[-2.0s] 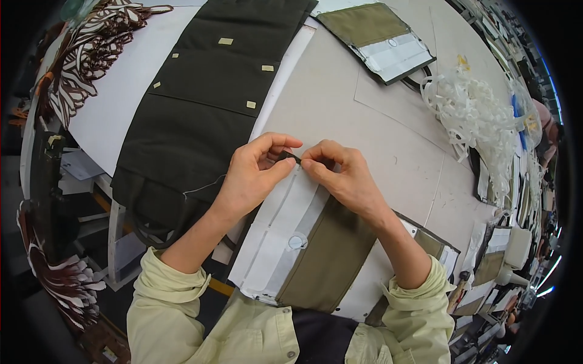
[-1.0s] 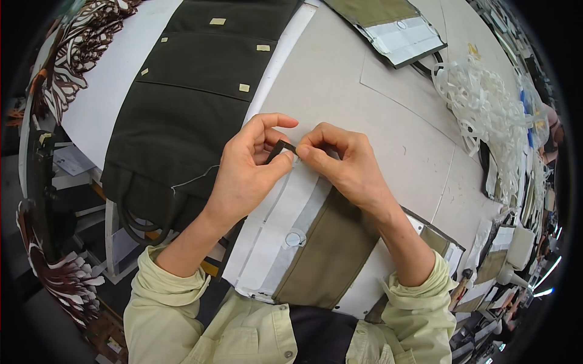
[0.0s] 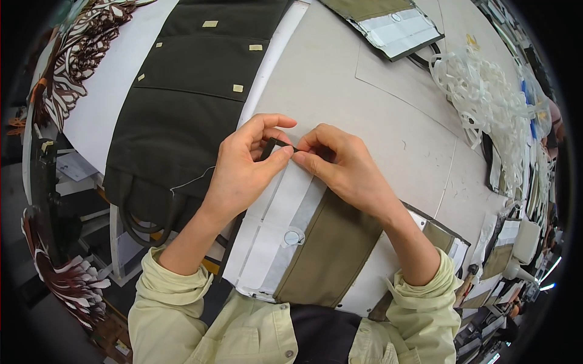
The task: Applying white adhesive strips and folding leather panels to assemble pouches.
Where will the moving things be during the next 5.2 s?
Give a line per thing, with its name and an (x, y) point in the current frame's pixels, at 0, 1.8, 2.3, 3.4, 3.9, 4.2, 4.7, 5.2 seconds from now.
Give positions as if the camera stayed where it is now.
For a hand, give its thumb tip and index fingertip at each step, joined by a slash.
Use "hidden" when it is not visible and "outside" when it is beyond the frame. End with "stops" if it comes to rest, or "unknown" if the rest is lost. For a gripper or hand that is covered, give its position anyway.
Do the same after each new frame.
olive and white striped bag panel: (370, 277) (376, 272) (378, 268) (372, 258) (371, 261) (371, 261) (370, 261) (376, 262)
wooden-handled hammer: (465, 285) (465, 285) (465, 285) (467, 253) (454, 250) (452, 251) (437, 238) (432, 221)
left hand: (288, 149)/(291, 124) (284, 176)/(289, 147) (287, 176)/(289, 142) (407, 225)/(427, 214) (398, 230)/(420, 218) (398, 235)/(419, 222) (397, 239)/(418, 223) (356, 231)/(375, 209)
right hand: (298, 157)/(304, 153) (313, 184)/(305, 149) (352, 203)/(353, 177) (462, 256)/(482, 245) (450, 256)/(467, 239) (446, 257)/(466, 240) (436, 241)/(457, 221) (426, 231)/(445, 205)

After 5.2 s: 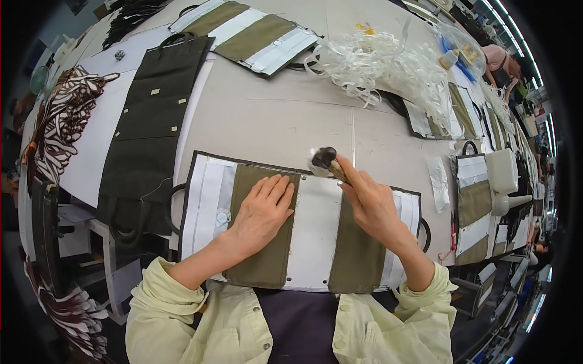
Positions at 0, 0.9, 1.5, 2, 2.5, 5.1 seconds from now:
olive and white striped bag panel: (314, 233) (324, 233) (326, 236) (327, 234) (328, 235) hidden
wooden-handled hammer: (344, 177) (274, 149) (243, 155) (237, 158) (228, 159) (446, 230)
left hand: (286, 211)/(291, 186) (246, 201)/(244, 176) (232, 190)/(222, 170) stops
right hand: (345, 189)/(340, 155) (282, 167)/(265, 135) (252, 161)/(235, 131) (258, 167)/(226, 138) (242, 163)/(218, 137) unknown

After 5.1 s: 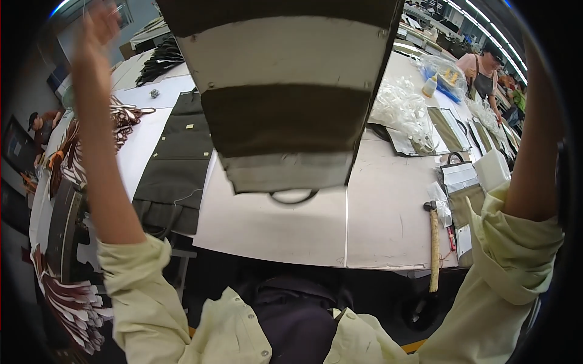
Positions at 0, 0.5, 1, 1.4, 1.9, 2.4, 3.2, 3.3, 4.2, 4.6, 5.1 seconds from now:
olive and white striped bag panel: hidden (287, 96) (342, 220) (307, 228) (309, 225) (316, 219) stops
tangled pile of white strips: (401, 105) (401, 105) (401, 105) (401, 105) (401, 105) (382, 93) (379, 96) (385, 95) (385, 99) (382, 98) (379, 97)
white adhesive strip: hidden hidden hidden hidden hidden hidden (313, 103) (305, 91) (289, 114) (311, 146) (343, 148)
left hand: (83, 33)/(102, 24) (182, 209)/(203, 192) (221, 213)/(223, 208) (174, 186)/(171, 176) (302, 124)/(304, 118) (309, 125)/(307, 122) (304, 89)/(304, 94) (279, 70)/(284, 72) (231, 121)/(234, 129) (282, 183)/(281, 188) (370, 186)/(369, 186)

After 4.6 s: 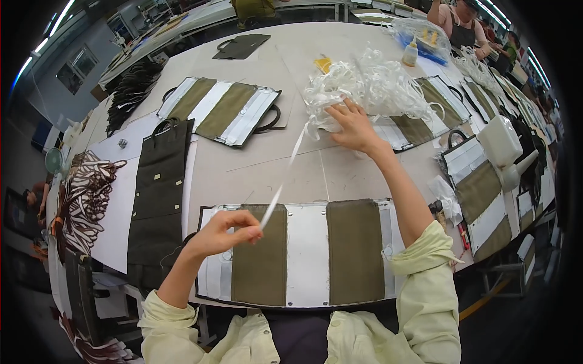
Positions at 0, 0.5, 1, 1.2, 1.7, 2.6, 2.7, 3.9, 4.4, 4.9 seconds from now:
tangled pile of white strips: (364, 91) (359, 91) (360, 90) (364, 91) (354, 92) (348, 101) stops
white adhesive strip: (284, 177) (325, 169) (344, 113) (352, 107) (380, 113) (303, 214) (301, 217) (288, 211) (286, 216) (291, 212)
left hand: (257, 230)/(259, 233) (362, 214)/(361, 213) (331, 112)/(335, 108) (327, 113)/(331, 107) (296, 123)/(300, 114) (232, 217)/(232, 220) (224, 220)/(224, 223) (220, 216)/(221, 217) (223, 227)/(221, 218) (232, 240)/(226, 223)
right hand: (336, 132)/(332, 110) (322, 138)/(324, 146) (353, 111)/(350, 118) (369, 106)/(369, 114) (467, 104)/(458, 112) (378, 203)/(380, 207) (381, 209)/(383, 212) (375, 197)/(375, 188) (234, 212)/(237, 211) (227, 207)/(236, 213)

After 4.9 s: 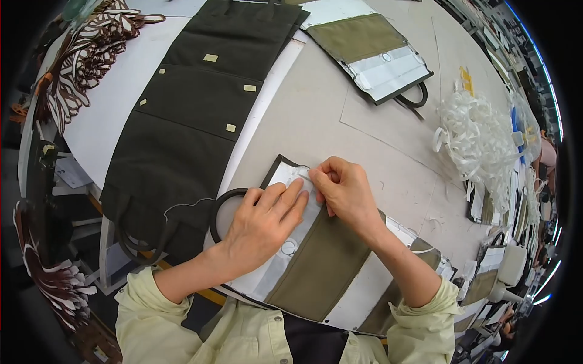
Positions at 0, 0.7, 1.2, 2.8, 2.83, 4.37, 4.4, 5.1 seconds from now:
white adhesive strip: (401, 242) (399, 247) (400, 247) (378, 224) (378, 225) (390, 230) (391, 230) (404, 237)
left hand: (292, 217)/(300, 193) (293, 220)/(301, 189) (291, 219)/(300, 188) (287, 225)/(303, 183) (288, 224)/(304, 183) (347, 243)/(374, 220) (351, 244)/(377, 221) (378, 255)/(405, 241)
right hand: (312, 170)/(317, 183) (311, 174)/(316, 182) (311, 172)/(314, 181) (423, 253)/(424, 255) (423, 253)/(424, 255) (421, 250)/(423, 252) (420, 250)/(423, 252) (442, 270)/(442, 270)

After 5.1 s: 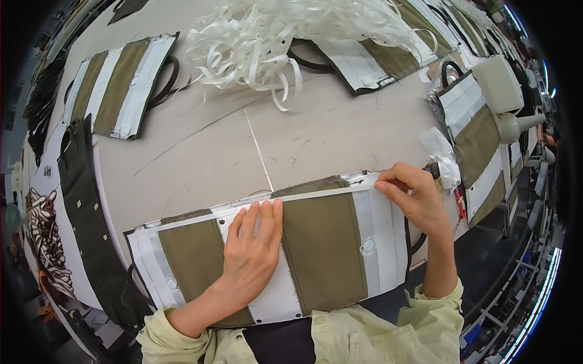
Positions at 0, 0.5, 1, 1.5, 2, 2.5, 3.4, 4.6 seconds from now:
white adhesive strip: (264, 203) (257, 203) (251, 202) (248, 197) (250, 197) (246, 191) (251, 188) (251, 188)
left hand: (262, 236)/(276, 202) (263, 233)/(282, 199) (277, 225)/(296, 190) (334, 206)/(349, 176) (340, 204)/(355, 174) (339, 205)/(352, 175) (254, 247)/(222, 212) (198, 252)/(172, 230)
right hand: (378, 185)/(380, 184) (372, 174)/(378, 177) (368, 171)/(376, 177) (363, 167)/(370, 170) (398, 190)/(397, 179) (380, 191)/(372, 171) (300, 224)/(273, 205) (244, 229)/(211, 215)

